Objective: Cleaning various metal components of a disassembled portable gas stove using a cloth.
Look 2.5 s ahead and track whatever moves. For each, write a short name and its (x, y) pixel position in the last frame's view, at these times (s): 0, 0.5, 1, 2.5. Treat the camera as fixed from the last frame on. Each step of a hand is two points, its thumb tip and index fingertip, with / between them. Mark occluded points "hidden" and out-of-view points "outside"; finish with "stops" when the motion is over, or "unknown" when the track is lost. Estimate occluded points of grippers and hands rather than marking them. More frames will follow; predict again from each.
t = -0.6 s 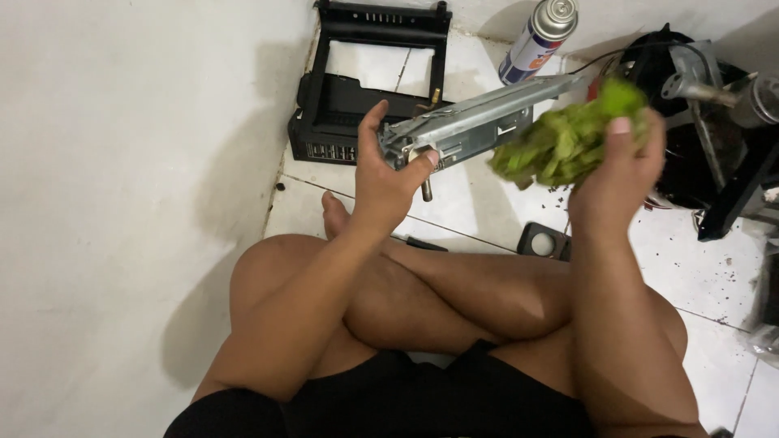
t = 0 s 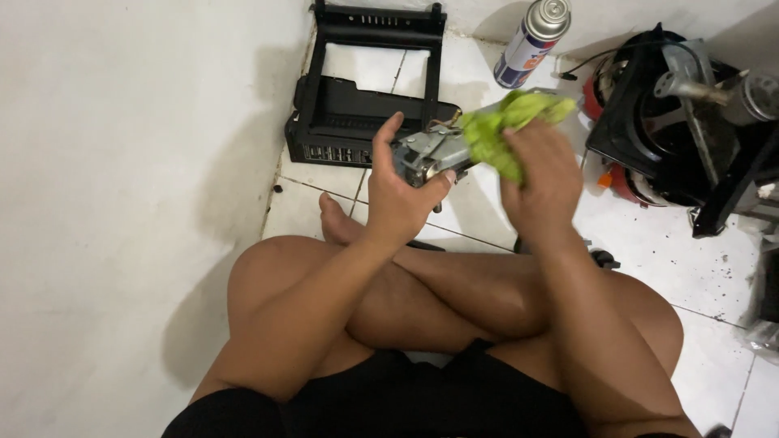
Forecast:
gray metal stove plate with valve assembly: (460, 141) (473, 144) (478, 155) (499, 159)
green cloth: (505, 127) (516, 132) (514, 137) (659, 128)
left hand: (452, 173)/(400, 114) (447, 194)/(409, 106) (452, 201)/(433, 117) (456, 205)/(445, 128)
right hand: (503, 152)/(504, 130) (530, 158)/(514, 134) (535, 159)/(518, 134) (716, 136)/(735, 104)

